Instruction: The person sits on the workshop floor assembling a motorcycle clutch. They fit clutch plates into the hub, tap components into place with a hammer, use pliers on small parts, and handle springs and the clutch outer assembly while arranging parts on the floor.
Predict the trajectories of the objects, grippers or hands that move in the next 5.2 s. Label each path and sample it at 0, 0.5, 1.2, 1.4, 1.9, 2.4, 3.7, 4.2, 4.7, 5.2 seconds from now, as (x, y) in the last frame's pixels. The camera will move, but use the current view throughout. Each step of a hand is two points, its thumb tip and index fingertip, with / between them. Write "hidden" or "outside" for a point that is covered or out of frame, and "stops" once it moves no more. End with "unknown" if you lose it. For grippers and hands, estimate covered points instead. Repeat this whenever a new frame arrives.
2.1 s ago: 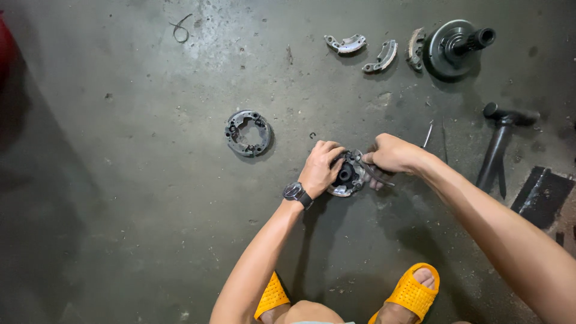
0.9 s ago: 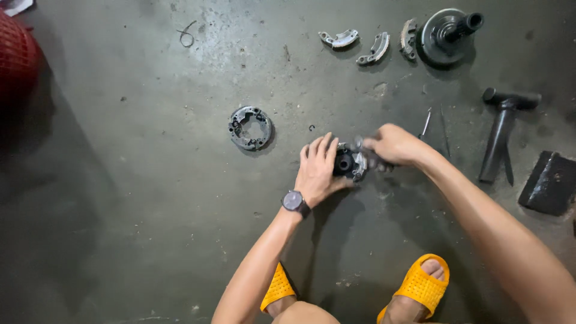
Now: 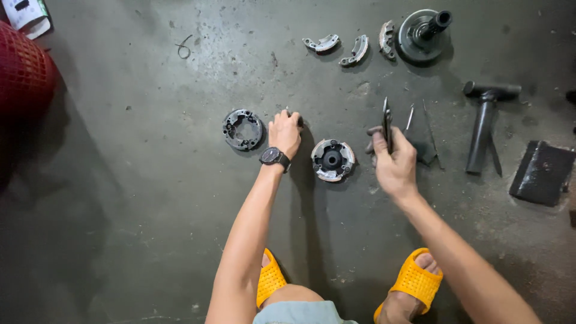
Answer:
small metal pliers: (387, 124) (343, 142) (342, 145) (342, 145) (352, 162) (375, 147) (362, 162) (360, 165) (365, 162) (363, 157)
left hand: (299, 128)/(297, 120) (327, 134)/(327, 128) (332, 142)/(329, 139) (332, 142)/(329, 139) (319, 158)/(317, 153) (317, 160)/(314, 161) (335, 153)/(336, 144) stops
right hand: (376, 134)/(372, 134) (348, 148)/(349, 160) (345, 153)/(352, 164) (346, 153)/(352, 166) (352, 171)/(344, 175) (373, 155)/(372, 163) (363, 153)/(359, 159) (358, 150)/(355, 163) (356, 150)/(362, 160) (359, 150)/(361, 162)

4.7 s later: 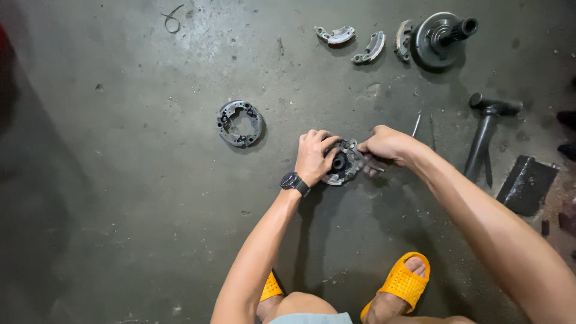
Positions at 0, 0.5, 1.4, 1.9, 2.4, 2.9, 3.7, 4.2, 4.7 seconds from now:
round clutch hub with silver shoes: (340, 163) (342, 164) (398, 170) stops
small metal pliers: (365, 160) (363, 154) (396, 154) (400, 161) (392, 155) (386, 150) (420, 128) (414, 126) (395, 136)
left hand: (338, 149)/(341, 140) (338, 149)/(339, 140) (323, 168)/(315, 146) (369, 161)/(373, 127) (375, 116)/(379, 111) (405, 125)/(399, 122) (425, 126)/(422, 121) (428, 130)/(428, 127) (361, 117)/(355, 114)
right hand: (357, 146)/(362, 157) (359, 145)/(360, 158) (399, 155)/(394, 155) (398, 172)/(403, 176) unknown

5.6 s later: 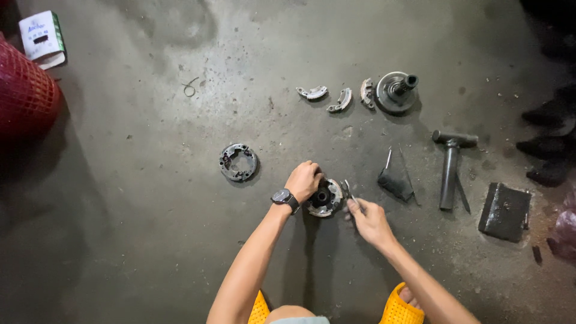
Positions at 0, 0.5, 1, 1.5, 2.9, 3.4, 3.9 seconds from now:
round clutch hub with silver shoes: (323, 197) (318, 177) (313, 174) (315, 177) (324, 178) (327, 173) (325, 144)
small metal pliers: (349, 193) (345, 188) (344, 182) (344, 184) (344, 147) (359, 167) (377, 212)
left hand: (322, 175)/(318, 173) (322, 179)/(321, 171) (323, 179)/(322, 170) (324, 182)/(322, 173) (330, 207)/(315, 172) (329, 200)/(314, 164) (315, 154)/(314, 151)
right hand: (351, 201)/(349, 209) (343, 177)/(341, 189) (341, 172)/(344, 182) (341, 175)/(345, 187) (344, 151)/(347, 163) (364, 180)/(371, 182) (357, 171)/(356, 162)

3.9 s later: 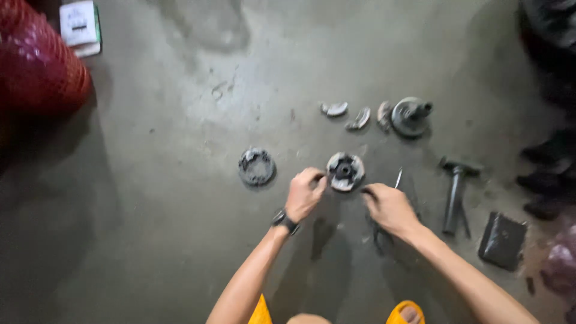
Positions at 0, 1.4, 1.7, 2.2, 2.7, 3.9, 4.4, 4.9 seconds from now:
left hand: (325, 178)/(324, 175) (296, 189)/(297, 189) (310, 234)/(304, 231) (303, 251)/(301, 242) (299, 259)/(297, 247) (291, 264)/(294, 250) (296, 260)/(292, 247) (250, 183)/(254, 177)
right hand: (364, 197)/(363, 189) (301, 202)/(304, 190) (308, 246)/(312, 237) (305, 262)/(302, 252) (300, 271)/(301, 261) (292, 276)/(293, 264) (296, 275)/(292, 264) (297, 181)/(302, 173)

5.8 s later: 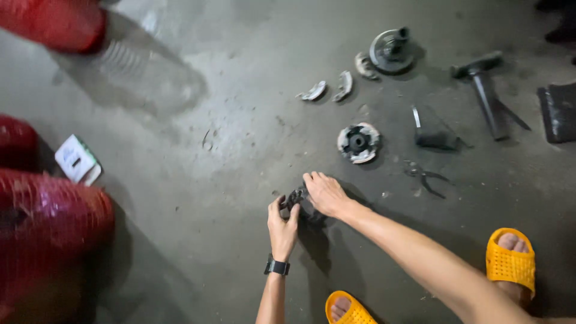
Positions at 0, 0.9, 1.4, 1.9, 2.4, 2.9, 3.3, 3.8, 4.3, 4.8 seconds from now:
dark ring of spring-linked clutch shoes: (301, 203) (293, 221) (287, 233) (298, 231) (306, 225) (308, 224) (318, 251) (288, 220) (302, 203) (288, 202)
left hand: (295, 205)/(282, 196) (297, 217)/(291, 207) (290, 222)/(288, 208) (294, 220)/(289, 209) (303, 217)/(302, 214) (309, 217)/(302, 208) (313, 237)/(309, 227) (290, 208)/(285, 213) (299, 204)/(307, 203) (297, 205)/(277, 185)
right hand: (310, 195)/(309, 181) (313, 201)/(310, 189) (315, 198)/(311, 193) (319, 204)/(313, 194) (315, 193)/(309, 187) (330, 202)/(318, 190) (342, 229)/(328, 226) (317, 175)/(312, 170) (329, 193)/(322, 181) (316, 191)/(306, 180)

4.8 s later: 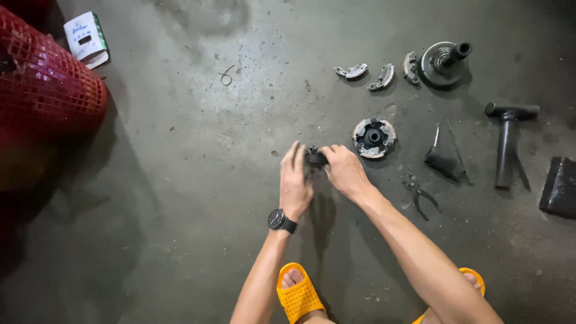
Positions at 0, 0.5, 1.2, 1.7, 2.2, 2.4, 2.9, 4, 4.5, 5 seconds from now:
dark ring of spring-linked clutch shoes: (315, 157) (312, 164) (323, 167) (323, 169) (323, 156) (322, 154) (316, 163) stops
left hand: (305, 170)/(296, 143) (315, 174)/(310, 164) (315, 173)/(312, 165) (317, 176)/(319, 171) (305, 152)/(300, 141) (302, 165)/(297, 160) (300, 171)/(298, 159) (304, 166)/(307, 160) (308, 172)/(310, 166) (313, 175)/(310, 165)
right hand: (326, 167)/(322, 152) (336, 164)/(330, 144) (333, 171)/(329, 161) (334, 169)/(329, 160) (334, 156)/(335, 153) (335, 153)/(334, 152) (326, 181)/(335, 182) (325, 161)/(322, 152) (320, 162)/(326, 152) (328, 166)/(323, 155)

